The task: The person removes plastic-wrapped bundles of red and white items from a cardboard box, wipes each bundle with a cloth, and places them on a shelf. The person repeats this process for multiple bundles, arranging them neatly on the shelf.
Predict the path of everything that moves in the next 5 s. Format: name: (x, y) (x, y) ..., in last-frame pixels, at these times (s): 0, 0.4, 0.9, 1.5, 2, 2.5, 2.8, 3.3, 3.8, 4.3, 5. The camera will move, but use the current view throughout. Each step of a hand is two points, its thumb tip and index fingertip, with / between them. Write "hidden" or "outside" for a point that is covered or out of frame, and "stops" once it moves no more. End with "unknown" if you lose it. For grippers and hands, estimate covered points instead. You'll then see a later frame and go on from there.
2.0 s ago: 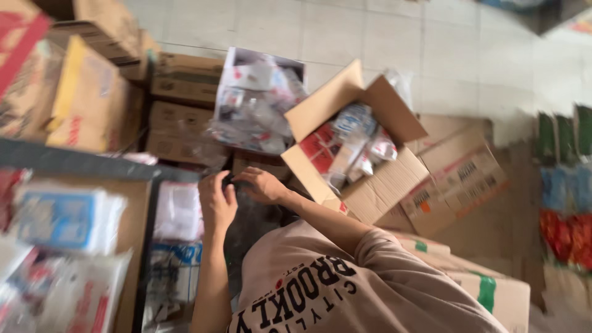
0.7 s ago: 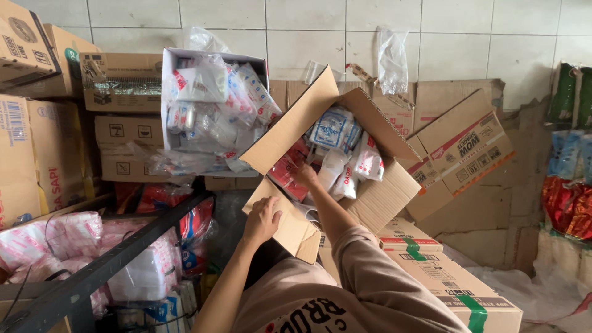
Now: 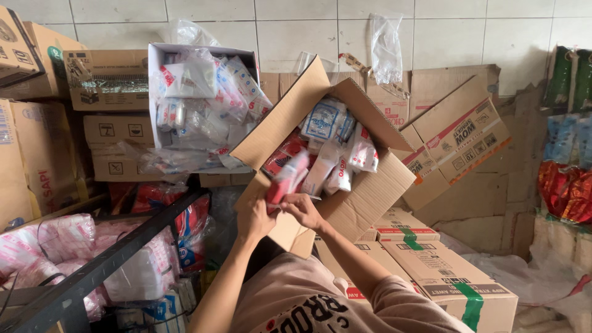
red plastic-wrapped bundle tied with white string: (288, 179) (253, 200) (247, 209) (187, 274) outside outside outside outside outside hidden hidden
red plastic-wrapped bundle tied with white string: (285, 154) (287, 163) (284, 165) (267, 215) outside outside outside outside outside outside outside
left hand: (281, 208)/(268, 192) (252, 215)/(240, 218) (249, 220)/(243, 213) (199, 261)/(187, 241) (165, 330)/(165, 304) outside outside outside outside outside outside
right hand: (282, 204)/(284, 211) (276, 161)/(283, 146) (267, 167)/(270, 161) (270, 227)/(272, 224) outside outside outside outside outside outside outside

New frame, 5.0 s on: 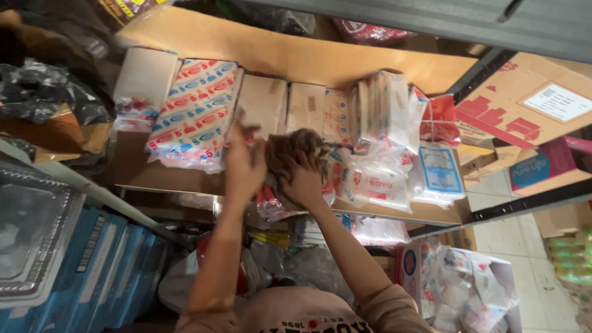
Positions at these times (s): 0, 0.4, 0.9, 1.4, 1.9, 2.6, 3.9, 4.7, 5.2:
red plastic-wrapped bundle tied with white string: (278, 192) (290, 172) (286, 183) (276, 167) (281, 181) (286, 172) (300, 156) (293, 178) (287, 182)
brown cloth: (298, 162) (333, 146) (290, 157) (311, 168) (286, 153) (326, 173) (331, 173) (342, 165) (318, 155)
left hand: (259, 144)/(238, 115) (293, 192)/(267, 161) (288, 204)/(265, 179) (287, 193)/(260, 163) (287, 201)/(261, 171) (286, 190)/(258, 163) (290, 154)/(275, 138) (293, 205)/(275, 173) (302, 211)/(271, 171)
right hand: (283, 177)/(282, 156) (340, 149)/(342, 138) (277, 167)/(271, 149) (293, 183)/(297, 168) (274, 163)/(264, 145) (320, 179)/(311, 168) (340, 176)/(341, 153) (349, 158)/(365, 141) (310, 154)/(303, 146)

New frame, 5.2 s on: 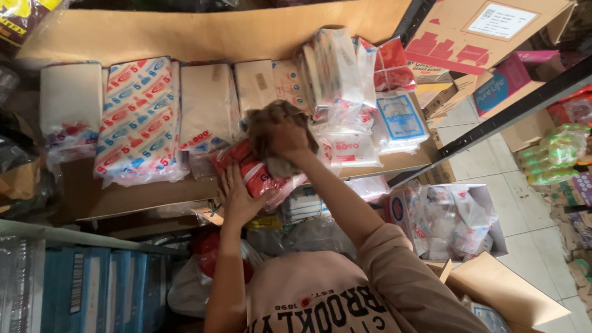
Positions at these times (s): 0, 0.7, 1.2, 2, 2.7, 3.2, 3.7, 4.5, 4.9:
red plastic-wrapped bundle tied with white string: (277, 170) (277, 170) (277, 170) (277, 170) (277, 170) (277, 170) (277, 170) (251, 168) (253, 171)
red plastic-wrapped bundle tied with white string: (253, 170) (252, 152) (277, 109) (434, 65) (415, 76) (394, 76) (398, 63) (392, 64) (392, 64)
brown cloth: (279, 134) (286, 136) (309, 129) (284, 142) (284, 142) (284, 142) (284, 142) (280, 147) (277, 132)
left hand: (275, 195)/(234, 163) (260, 167)/(223, 167) (288, 144)/(250, 150) (385, 90)/(385, 80) (366, 85)/(361, 74) (356, 84)/(351, 73) (378, 104)/(378, 94) (248, 177)/(220, 177) (244, 189)/(216, 195)
right hand: (268, 136)/(259, 129) (287, 125)/(290, 110) (328, 142)/(334, 116) (429, 84)/(450, 85) (413, 80)/(438, 83) (392, 67)/(402, 70) (385, 71)/(389, 58) (277, 175)/(281, 126) (277, 142)/(275, 112)

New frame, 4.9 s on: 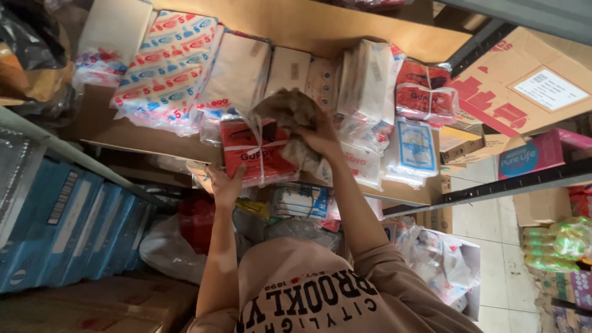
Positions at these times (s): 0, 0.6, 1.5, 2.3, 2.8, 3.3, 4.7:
red plastic-wrapped bundle tied with white string: (258, 152) (254, 152) (263, 151) (272, 162) (266, 176) (258, 180) (257, 167)
brown cloth: (292, 122) (279, 127) (309, 134) (309, 119) (267, 139) (274, 161) (293, 130)
left hand: (244, 166)/(216, 163) (243, 166)/(225, 163) (249, 165)/(245, 151) (249, 183)/(217, 178) (242, 175)/(243, 173) (242, 169)/(248, 170) (228, 177)/(228, 171)
right hand: (289, 132)/(297, 104) (267, 132)/(273, 122) (329, 124)/(324, 122) (323, 120)/(320, 115) (256, 146)/(259, 134) (273, 177)/(256, 167) (297, 138)/(293, 124)

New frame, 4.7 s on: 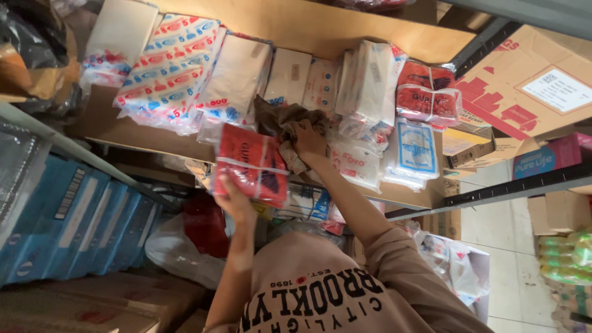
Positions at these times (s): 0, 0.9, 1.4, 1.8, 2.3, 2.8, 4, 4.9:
red plastic-wrapped bundle tied with white string: (251, 166) (355, 127) (435, 96) (435, 93) (436, 84) stops
left hand: (223, 176)/(224, 169) (323, 111)/(325, 106) (395, 147)/(383, 136) (383, 155)/(373, 147) (393, 187)/(384, 176) (378, 202)/(379, 199) outside/(408, 331) outside
right hand: (294, 138)/(290, 124) (383, 152)/(383, 142) (441, 108)/(441, 106) (437, 90)/(455, 86) (441, 86)/(443, 93) (415, 134)/(427, 130) outside (396, 332)/(411, 332)

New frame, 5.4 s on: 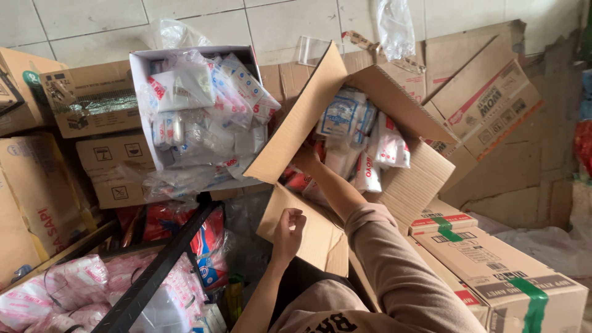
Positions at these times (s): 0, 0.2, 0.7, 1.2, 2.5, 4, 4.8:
red plastic-wrapped bundle tied with white string: (302, 168) (307, 172) (321, 176) (273, 286) outside outside outside
left hand: (304, 217)/(301, 213) (306, 219)/(304, 216) (304, 253)/(300, 246) (257, 290)/(235, 274) outside outside outside
right hand: (299, 163)/(290, 150) (307, 177)/(295, 165) (322, 195)/(311, 190) (279, 298)/(259, 306) outside outside outside

